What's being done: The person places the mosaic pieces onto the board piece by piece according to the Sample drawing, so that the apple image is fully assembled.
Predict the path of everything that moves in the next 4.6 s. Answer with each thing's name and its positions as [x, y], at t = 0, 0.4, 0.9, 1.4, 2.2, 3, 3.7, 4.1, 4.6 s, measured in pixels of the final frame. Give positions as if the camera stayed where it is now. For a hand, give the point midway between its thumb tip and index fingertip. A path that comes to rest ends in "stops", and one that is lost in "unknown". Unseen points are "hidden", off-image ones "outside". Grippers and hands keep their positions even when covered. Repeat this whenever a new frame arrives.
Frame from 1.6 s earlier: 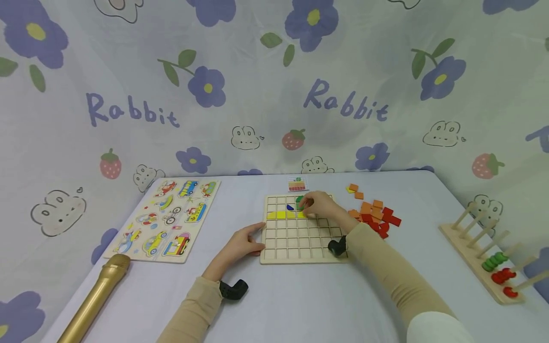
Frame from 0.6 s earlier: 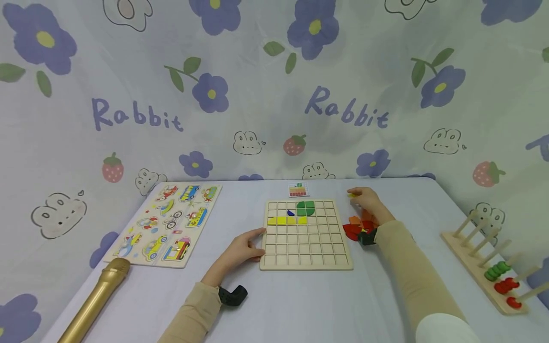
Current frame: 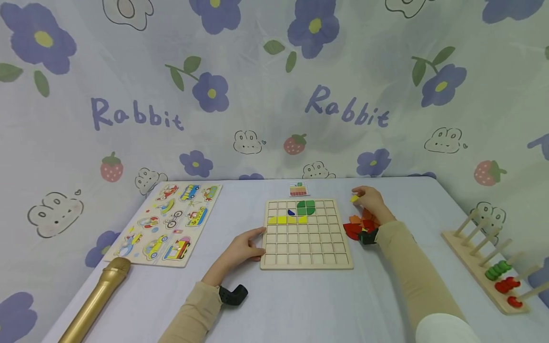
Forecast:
yellow square tile: [354, 198] [345, 197] [312, 216] stops
yellow rounded tile: hidden hidden hidden hidden hidden hidden hidden [354, 215] [326, 216]
right hand: [351, 198] [340, 197] [308, 213] [307, 218] [335, 203] [356, 225] [354, 226] [348, 215] [321, 213]

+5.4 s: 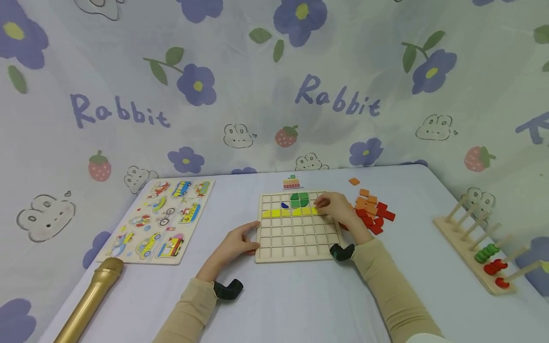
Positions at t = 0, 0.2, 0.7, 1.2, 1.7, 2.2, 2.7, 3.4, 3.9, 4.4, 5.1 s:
orange square tile: [372, 199] [372, 199] [372, 199] [373, 198] [332, 206] [319, 219] stops
orange square tile: hidden hidden hidden hidden hidden hidden hidden [370, 204] [372, 204] [349, 207] [320, 227]
right hand: [313, 208] [329, 198] [366, 195] [370, 198] [329, 205] [314, 221] [312, 224] [365, 207] [366, 210] [348, 204] [313, 225]

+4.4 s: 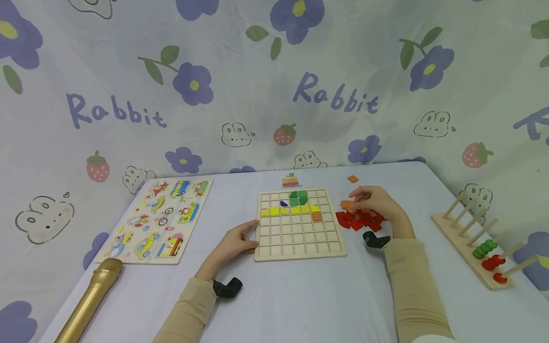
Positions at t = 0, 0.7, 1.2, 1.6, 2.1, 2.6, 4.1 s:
orange square tile: [347, 205] [319, 225] stops
orange square tile: hidden hidden hidden [369, 202] [369, 202] [370, 200] [306, 218]
right hand: [347, 202] [312, 223] [322, 212] [363, 197] [368, 202] [364, 195] [309, 209]

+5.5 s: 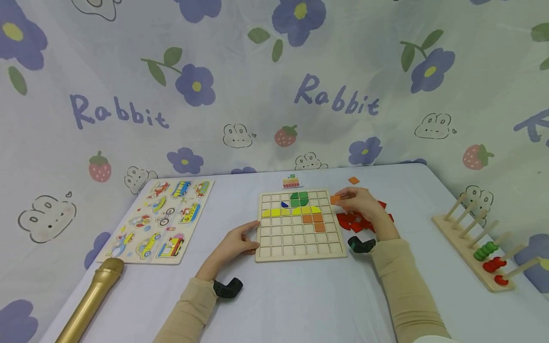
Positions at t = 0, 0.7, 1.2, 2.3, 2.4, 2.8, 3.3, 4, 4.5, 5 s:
orange square tile: [335, 200] [308, 226] stops
orange square tile: [367, 207] [367, 207] [367, 207] [366, 206] [366, 205] [351, 196] [316, 206] [296, 219] stops
right hand: [332, 200] [306, 224] [308, 226] [364, 207] [363, 206] [349, 196] [313, 205] [292, 219] [332, 205] [344, 207]

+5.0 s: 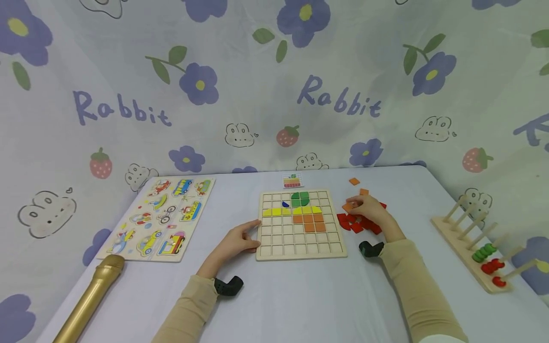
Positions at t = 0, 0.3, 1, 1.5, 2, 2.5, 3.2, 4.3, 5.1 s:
orange square tile: [347, 207] [348, 208] [308, 218] [299, 228] stops
orange square tile: hidden hidden hidden hidden hidden hidden [369, 218] [366, 218] [304, 208]
right hand: [344, 208] [345, 209] [306, 217] [296, 228] [317, 212] [362, 212] [365, 221] [366, 221] [302, 205]

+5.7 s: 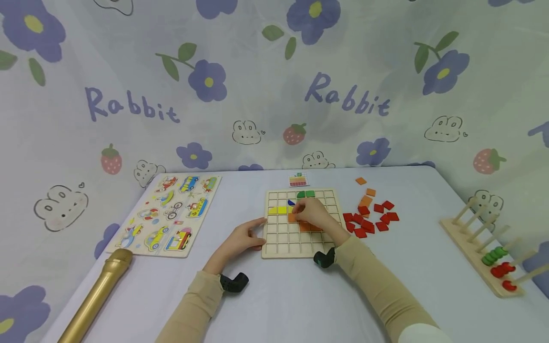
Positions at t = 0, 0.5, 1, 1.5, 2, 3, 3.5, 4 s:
orange square tile: [365, 203] [365, 203] [365, 203] [366, 200] [363, 195] [293, 226] stops
right hand: [288, 217] [303, 205] [357, 194] [363, 198] [361, 191] [288, 225] [302, 214] [361, 189]

